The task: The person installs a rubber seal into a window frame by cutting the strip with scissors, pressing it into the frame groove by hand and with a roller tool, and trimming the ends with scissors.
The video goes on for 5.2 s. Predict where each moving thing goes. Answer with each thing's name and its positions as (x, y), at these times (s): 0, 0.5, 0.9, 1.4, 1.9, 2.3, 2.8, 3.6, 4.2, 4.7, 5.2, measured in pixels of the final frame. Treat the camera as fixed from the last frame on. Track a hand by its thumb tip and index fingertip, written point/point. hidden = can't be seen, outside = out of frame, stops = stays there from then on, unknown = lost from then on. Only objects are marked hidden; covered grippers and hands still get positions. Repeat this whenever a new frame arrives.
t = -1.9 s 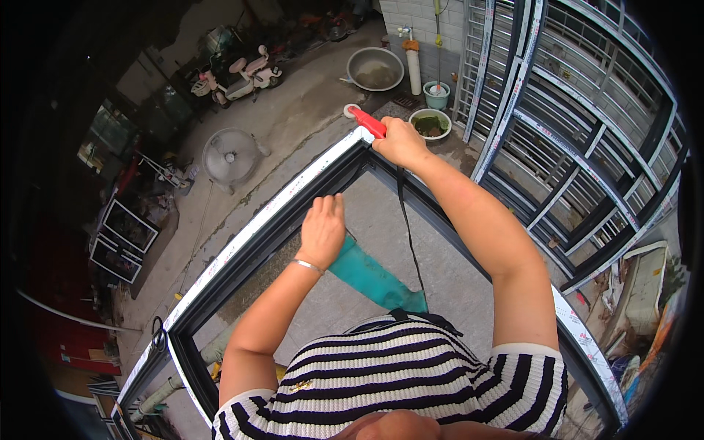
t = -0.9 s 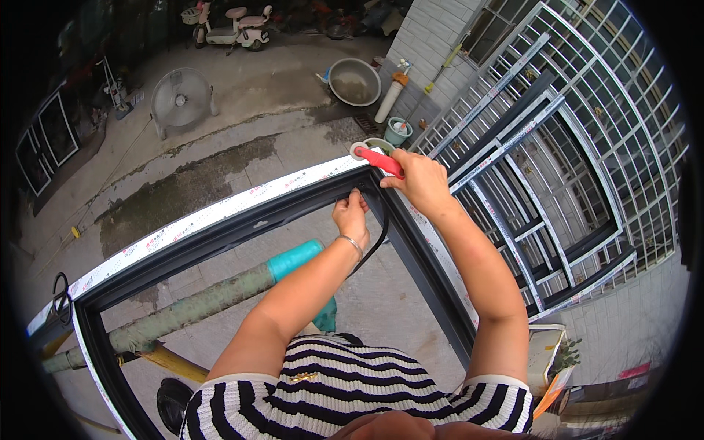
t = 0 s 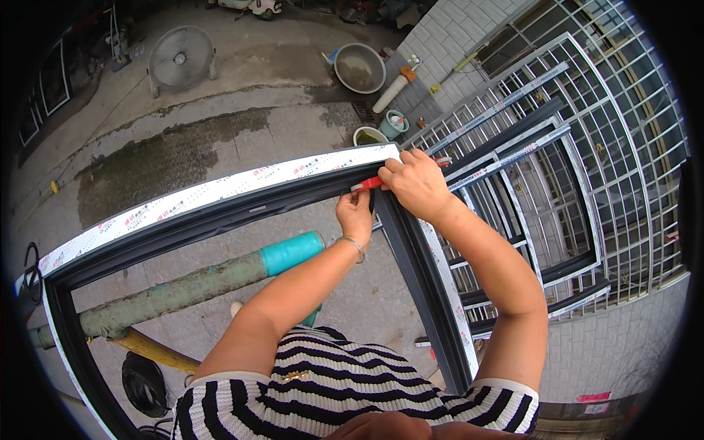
red roller tool: (385, 178) (381, 177) (338, 188) (345, 187) (317, 194) (279, 206) (228, 225) (408, 274) (387, 277) (372, 263) (362, 252)
black rubber seal strip: (372, 202) (372, 200) hidden hidden hidden (384, 190) (378, 189) (361, 216) (364, 214) (363, 221) (363, 221)
left hand: (365, 187)/(367, 188) (364, 187)/(369, 190) (370, 186)/(366, 187) (374, 189)/(371, 189) (375, 183)/(367, 184) (375, 186)/(374, 192) (370, 181)/(374, 192) (353, 179)/(357, 188) (334, 180)/(343, 190) (336, 233)/(342, 200) (287, 243)/(270, 205)
right hand: (385, 185)/(392, 181) (387, 182)/(387, 179) (350, 195)/(349, 190) (352, 193)/(355, 188) (321, 201)/(325, 194) (281, 214)/(288, 207) (237, 233)/(233, 229) (415, 277)/(404, 274) (375, 284)/(382, 277) (353, 265)/(359, 260) (343, 258)/(346, 251)

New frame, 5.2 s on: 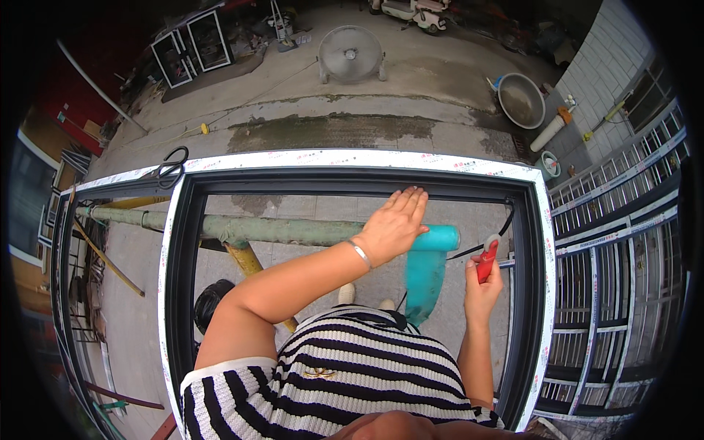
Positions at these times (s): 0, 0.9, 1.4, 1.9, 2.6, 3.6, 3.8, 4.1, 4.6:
red roller tool: (486, 264) (444, 239) (420, 230) (287, 225) (290, 238) (164, 241) (159, 251) (153, 217) (170, 183)
black-handled scissors: (165, 170) (165, 170) (165, 170) (165, 170) (165, 170) (167, 171) (174, 169) (174, 151) (437, 193)
left hand: (426, 231)/(424, 193) (258, 204)/(248, 187) (224, 211)/(219, 192) (220, 213)/(219, 211) (219, 212)/(214, 199) (185, 260)/(197, 260) (179, 274)/(184, 275) (166, 232)/(168, 235) (165, 200)/(165, 206)
right hand: (468, 263)/(473, 258) (430, 241)/(438, 230) (412, 235)/(418, 227) (303, 230)/(301, 217) (303, 245)/(299, 230) (176, 159)/(169, 147) (186, 163)/(175, 158) (189, 148)/(180, 133) (413, 205)/(419, 187)

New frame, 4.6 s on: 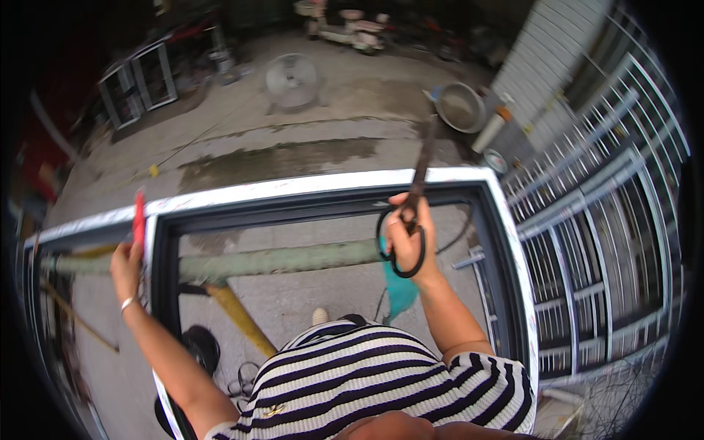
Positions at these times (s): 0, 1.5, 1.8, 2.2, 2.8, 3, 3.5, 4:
black-handled scissors: (411, 203) (447, 311) (441, 310) (439, 311) (437, 309) (433, 313) (426, 318) (436, 314)
black rubber seal strip: hidden (468, 247) (474, 249) (475, 247) (477, 236) (477, 229) (476, 228) (478, 235)
left hand: (137, 244)/(136, 250) (451, 204)/(452, 201) (458, 205)/(462, 202) stops
right hand: (391, 218)/(393, 201) (438, 316)/(445, 307) (433, 313)/(440, 304) (433, 315)/(438, 306) (432, 315)/(434, 306) (428, 320)/(432, 309) (421, 327)/(424, 318) (431, 321)/(434, 312)

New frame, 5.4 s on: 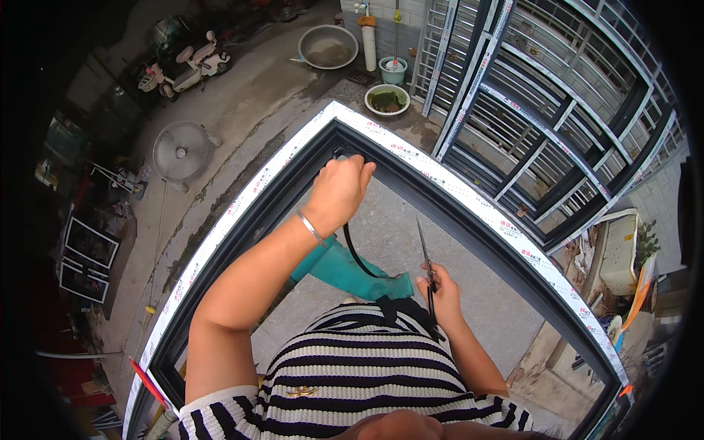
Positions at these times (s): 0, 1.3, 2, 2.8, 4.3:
black-handled scissors: (428, 269) (378, 202) (382, 198) (381, 209) (375, 240)
black rubber seal strip: (351, 244) (331, 194) (328, 196) (340, 198) (400, 210)
left hand: (364, 162)/(353, 167) (348, 126)/(348, 117) (349, 126)/(348, 119) (320, 146)/(322, 141) (391, 176)/(391, 179)
right hand: (410, 277)/(417, 264) (366, 215)/(381, 202) (373, 213)/(388, 196) (374, 225)/(387, 207) (367, 247)/(375, 239)

